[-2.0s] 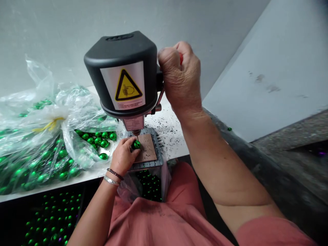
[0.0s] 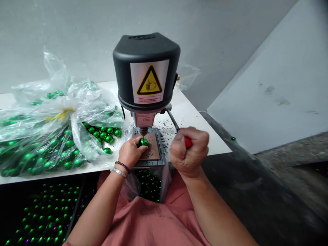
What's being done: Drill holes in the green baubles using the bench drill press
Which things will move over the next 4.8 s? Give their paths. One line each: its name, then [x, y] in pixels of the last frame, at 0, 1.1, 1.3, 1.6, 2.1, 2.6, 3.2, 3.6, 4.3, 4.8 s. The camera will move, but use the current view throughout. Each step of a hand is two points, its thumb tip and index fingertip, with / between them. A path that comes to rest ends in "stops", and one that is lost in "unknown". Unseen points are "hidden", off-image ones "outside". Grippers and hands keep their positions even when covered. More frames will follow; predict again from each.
drill press feed lever with red knob: [186, 140] [196, 68] [196, 68] [198, 66] [196, 62] [205, 84] [194, 132] [190, 137] [199, 92] [197, 92]
shiny green bauble: hidden [130, 151] [133, 146] [138, 142] [143, 143] [144, 143] [144, 143] [144, 143] [141, 152] hidden
left hand: [146, 146]/[143, 138] [127, 139]/[132, 145] [135, 147]/[135, 144] [142, 143]/[140, 139] [144, 146]/[142, 138] [145, 146]/[144, 138] [145, 146]/[142, 138] [145, 146]/[143, 139] [143, 157]/[142, 146] [118, 141]/[116, 135]
right hand: [176, 138]/[178, 137] [186, 51]/[192, 71] [186, 53]/[191, 70] [187, 49]/[192, 69] [186, 50]/[192, 67] [190, 75]/[193, 86] [182, 127]/[183, 126] [180, 134]/[182, 132] [193, 76]/[188, 89] [192, 80]/[189, 89]

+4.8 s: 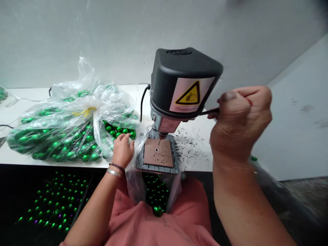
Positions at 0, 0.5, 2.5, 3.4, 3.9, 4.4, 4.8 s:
drill press feed lever with red knob: [233, 106] [242, 106] [229, 118] [249, 112] [236, 76] [235, 77] [242, 124]
shiny green bauble: hidden hidden hidden [153, 150] [156, 147] stops
left hand: [134, 142]/[132, 136] [131, 142]/[129, 135] [142, 207]/[142, 205] [157, 153]/[151, 148] [160, 151]/[154, 145] [162, 150]/[158, 145] [160, 151]/[157, 146]
right hand: [231, 94]/[222, 101] [233, 95]/[223, 102] [242, 101]/[224, 110] [240, 98]/[234, 111] [222, 61]/[232, 81] [223, 59]/[231, 80] [228, 112]/[229, 121]

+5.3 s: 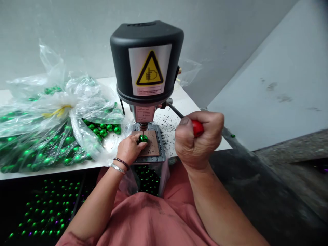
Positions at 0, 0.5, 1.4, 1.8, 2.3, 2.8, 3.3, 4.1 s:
drill press feed lever with red knob: [195, 127] [184, 137] [207, 83] [208, 81] [209, 80] [210, 74] [204, 110] [191, 133]
shiny green bauble: hidden hidden hidden [130, 151] [138, 139] [144, 138] stops
left hand: [145, 143]/[142, 137] [145, 143]/[142, 138] [142, 160]/[139, 154] [134, 151]/[132, 146] [141, 142]/[140, 136] [146, 142]/[146, 133] stops
right hand: [184, 121]/[185, 121] [177, 133]/[176, 133] [194, 68]/[195, 81] [195, 66]/[195, 79] [198, 66]/[197, 79] [195, 60]/[198, 76] [189, 104]/[190, 108] [180, 129]/[181, 128]

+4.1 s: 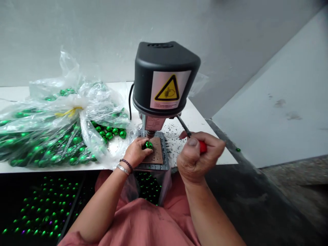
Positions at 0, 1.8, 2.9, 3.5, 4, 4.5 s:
drill press feed lever with red knob: [200, 146] [217, 97] [220, 96] [222, 97] [223, 98] [222, 101]
shiny green bauble: hidden hidden [131, 141] [144, 142] [149, 144] [148, 145]
left hand: [151, 150]/[150, 140] [128, 136]/[122, 131] [129, 137]/[132, 135] [148, 144]/[146, 140] [150, 147]/[148, 140] [150, 149]/[148, 140]
right hand: [188, 141]/[190, 140] [206, 86]/[201, 93] [209, 85]/[205, 93] [210, 85]/[206, 95] [210, 85]/[210, 96] [210, 92]/[208, 101]

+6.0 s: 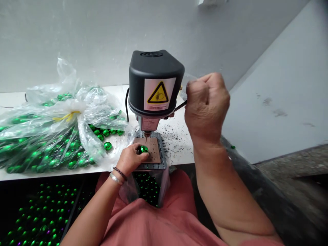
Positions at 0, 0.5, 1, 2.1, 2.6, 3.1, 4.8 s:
drill press feed lever with red knob: [201, 94] [200, 93] [203, 91] [209, 94] [203, 120] [193, 140] [201, 108]
shiny green bauble: hidden [131, 153] [137, 148] [144, 144] [146, 145] [146, 146] hidden
left hand: [147, 155]/[145, 150] [128, 138]/[133, 146] [140, 148]/[138, 142] [146, 147]/[145, 139] [149, 149]/[148, 141] [149, 150]/[148, 145] [116, 136]/[113, 130]
right hand: [197, 80]/[194, 94] [195, 78]/[190, 91] [196, 78]/[195, 94] [198, 81]/[198, 94] [188, 113]/[193, 119] [184, 135]/[185, 136] [190, 103]/[192, 104]

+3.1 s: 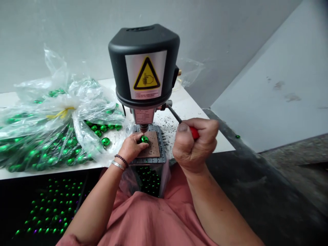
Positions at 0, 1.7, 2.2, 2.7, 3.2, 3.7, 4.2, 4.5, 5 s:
drill press feed lever with red knob: [192, 133] [201, 94] [200, 104] [201, 106] [202, 107] stops
shiny green bauble: hidden hidden hidden [114, 136] [132, 141] [140, 143] [144, 141] [141, 138] [142, 139]
shiny green bauble: hidden hidden hidden [111, 150] [127, 155] hidden hidden hidden hidden
left hand: [147, 144]/[147, 139] [113, 132]/[110, 126] [113, 135]/[115, 127] [110, 131]/[117, 136] [135, 145]/[134, 136] [140, 145]/[141, 139] [146, 144]/[146, 140] [144, 141]/[143, 137] [145, 142]/[145, 140]
right hand: [181, 128]/[182, 129] [187, 89]/[190, 91] [186, 99]/[193, 98] [186, 100]/[189, 101] [189, 98]/[192, 103] [192, 99]/[194, 103] stops

